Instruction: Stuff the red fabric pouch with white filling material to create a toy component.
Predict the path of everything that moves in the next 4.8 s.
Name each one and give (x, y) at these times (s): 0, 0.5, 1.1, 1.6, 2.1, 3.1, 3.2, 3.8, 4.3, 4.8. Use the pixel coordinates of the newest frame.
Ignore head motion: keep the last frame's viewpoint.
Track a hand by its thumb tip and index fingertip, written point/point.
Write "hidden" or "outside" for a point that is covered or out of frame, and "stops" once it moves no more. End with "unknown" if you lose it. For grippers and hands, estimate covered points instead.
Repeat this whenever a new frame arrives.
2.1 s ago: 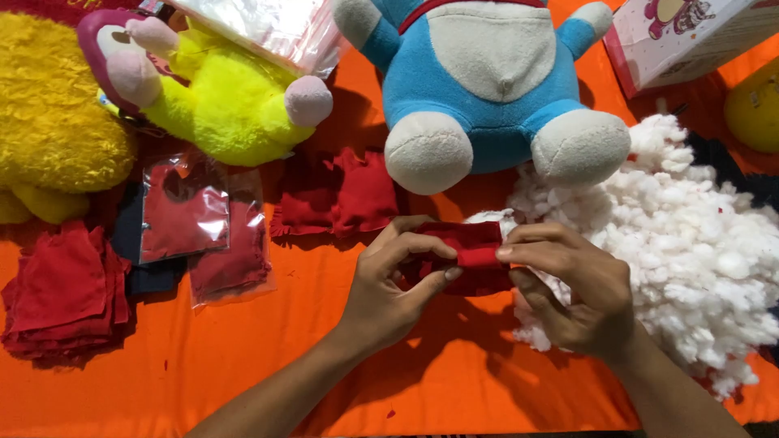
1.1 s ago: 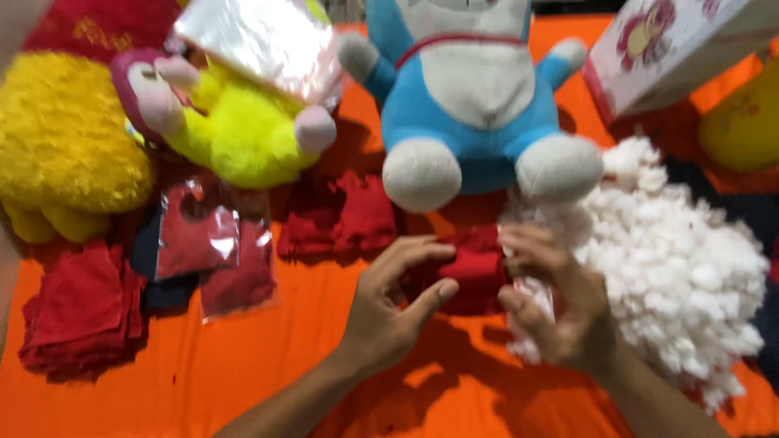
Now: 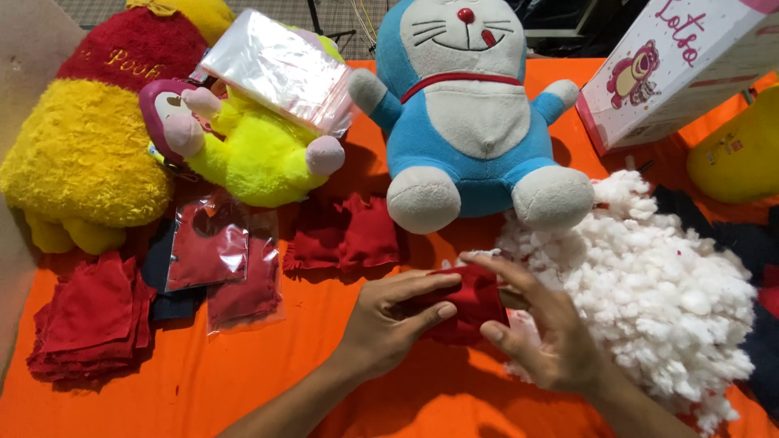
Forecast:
red fabric pouch: (465, 304) (473, 317) (463, 288) (459, 278) (460, 273) (467, 288) (465, 289) (471, 292) stops
left hand: (453, 308)/(458, 276) (458, 317)/(462, 282) (453, 294)/(456, 258) (452, 297)/(457, 260) (444, 282)/(452, 247) (459, 304)/(467, 272) (458, 303)/(467, 273) (459, 303)/(473, 276) (462, 308)/(474, 278) (466, 314)/(479, 281)
right hand: (487, 324)/(476, 260) (478, 336)/(464, 266) (494, 311)/(492, 285) (495, 294)/(495, 274) (480, 287)/(475, 266) (481, 304)/(469, 309) (477, 309)/(466, 316) (472, 311)/(461, 313) (462, 315)/(455, 314) (472, 326)/(467, 333)

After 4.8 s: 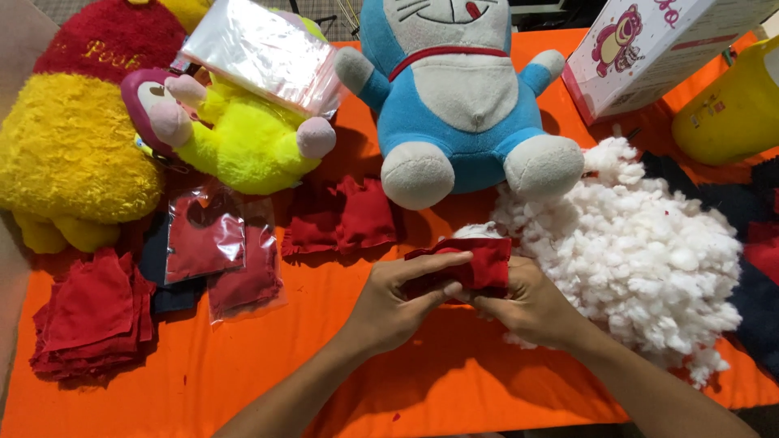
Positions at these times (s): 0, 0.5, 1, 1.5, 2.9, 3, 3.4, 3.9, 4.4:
red fabric pouch: (466, 268) (461, 264) (461, 257) (454, 278) (455, 293) (450, 290) (445, 281) (446, 279) (443, 266)
left hand: (457, 285)/(469, 252) (458, 281)/(461, 240) (453, 277)/(460, 247) (449, 277)/(444, 244) (455, 275)/(457, 258) (453, 270)/(455, 256) (441, 261)/(443, 249) (436, 259)/(439, 248) (435, 256)/(431, 234)
right hand: (465, 298)/(460, 305) (460, 287)/(463, 291) (486, 277)/(487, 297) (520, 240)/(504, 259) (482, 279)/(469, 268) (477, 274)/(470, 267) (478, 273)/(463, 266) (488, 280)/(484, 283) (508, 273)/(512, 249)

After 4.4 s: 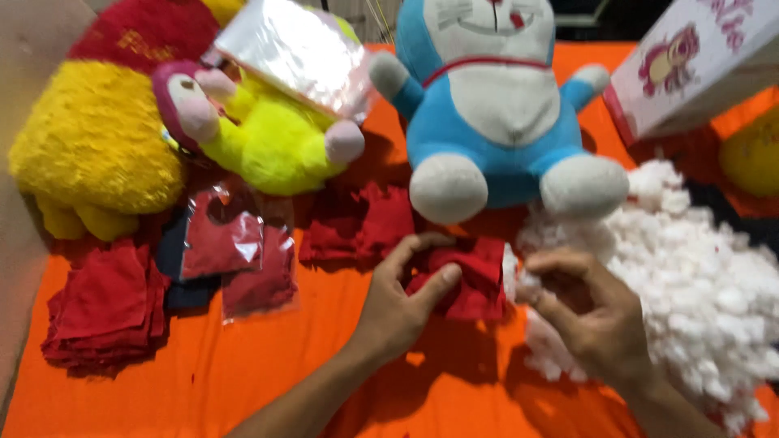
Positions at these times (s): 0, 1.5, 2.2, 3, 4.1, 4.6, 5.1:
red fabric pouch: (463, 279) (459, 283) (476, 295) (477, 313) (474, 314) (490, 290) (496, 285)
left hand: (455, 268)/(452, 244) (463, 285)/(472, 257) (480, 305)/(490, 279) (478, 318)/(488, 296) (470, 311)/(476, 287) (472, 310)/(481, 272) (473, 303)/(485, 280)
right hand: (529, 291)/(534, 266) (483, 315)/(462, 286) (482, 337)/(461, 299) (488, 361)/(461, 316) (466, 365)/(468, 305) (526, 298)/(504, 288) (495, 312)/(496, 290)

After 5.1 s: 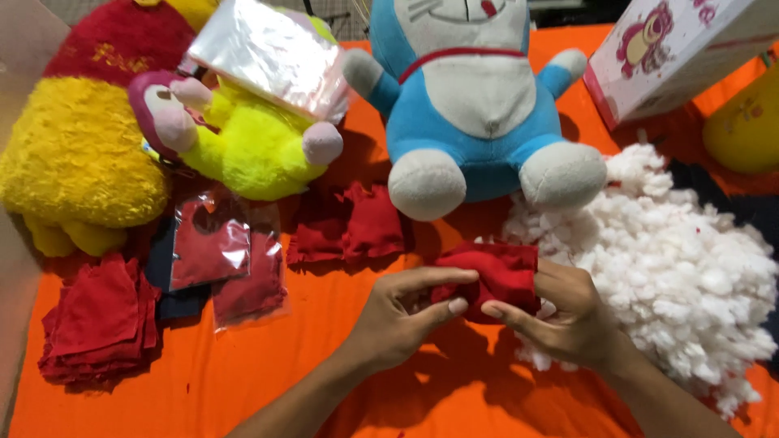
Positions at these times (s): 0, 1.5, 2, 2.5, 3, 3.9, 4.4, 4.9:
red fabric pouch: (487, 282) (487, 280) (492, 279) (488, 282) (487, 280) (486, 284) (465, 294) (470, 297)
right hand: (487, 311)/(487, 288) (488, 308)/(474, 287) (476, 317)/(478, 270) (483, 326)/(489, 269) (488, 310)/(478, 283) (496, 325)/(480, 306) (528, 317)/(498, 297) (499, 305)/(484, 279)

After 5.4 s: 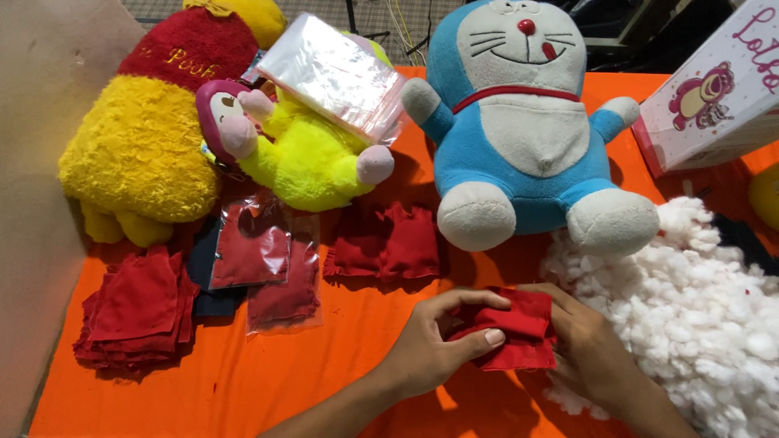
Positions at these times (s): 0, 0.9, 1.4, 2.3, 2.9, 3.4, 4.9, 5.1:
red fabric pouch: (506, 328) (498, 315) (490, 313) (481, 306) (497, 287) (502, 301) (499, 310) (503, 316)
left hand: (502, 334)/(508, 307) (489, 316)/(494, 293) (481, 314)/(484, 294) (474, 308)/(478, 287) (491, 300)/(486, 264) (497, 308)/(497, 274) (503, 334)/(509, 298) (508, 342)/(511, 307)
right hand: (511, 349)/(511, 303) (510, 329)/(497, 310) (510, 336)/(491, 320) (519, 332)/(508, 314) (568, 294)/(567, 278) (546, 304)/(549, 286) (516, 345)/(496, 309) (512, 357)/(491, 323)

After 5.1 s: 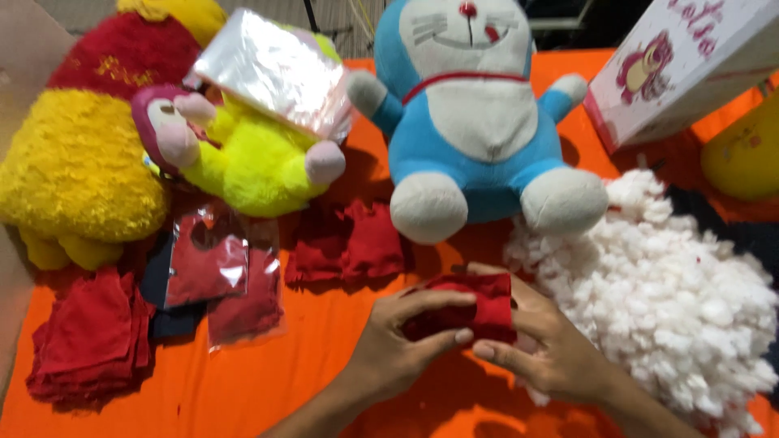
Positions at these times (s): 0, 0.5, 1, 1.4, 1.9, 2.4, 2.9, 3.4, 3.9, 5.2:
red fabric pouch: (465, 309) (455, 289) (468, 315) (480, 310) (477, 304) (485, 305) (487, 304) (483, 316) (483, 309) (489, 319)
left hand: (471, 335)/(471, 299) (454, 314)/(453, 278) (469, 336)/(476, 302) (465, 333)/(475, 309) (464, 329)/(473, 295) (466, 326)/(478, 296) (462, 326)/(484, 301) (469, 332)/(486, 307) (468, 338)/(485, 307) (469, 327)/(483, 293)
right hand: (476, 349)/(455, 317) (524, 302)/(517, 295) (489, 335)/(472, 320) (482, 335)/(472, 307) (482, 336)/(478, 302) (478, 340)/(470, 315) (488, 332)/(476, 330) (479, 343)/(480, 350) (481, 343)/(477, 337) (484, 359)/(478, 354)

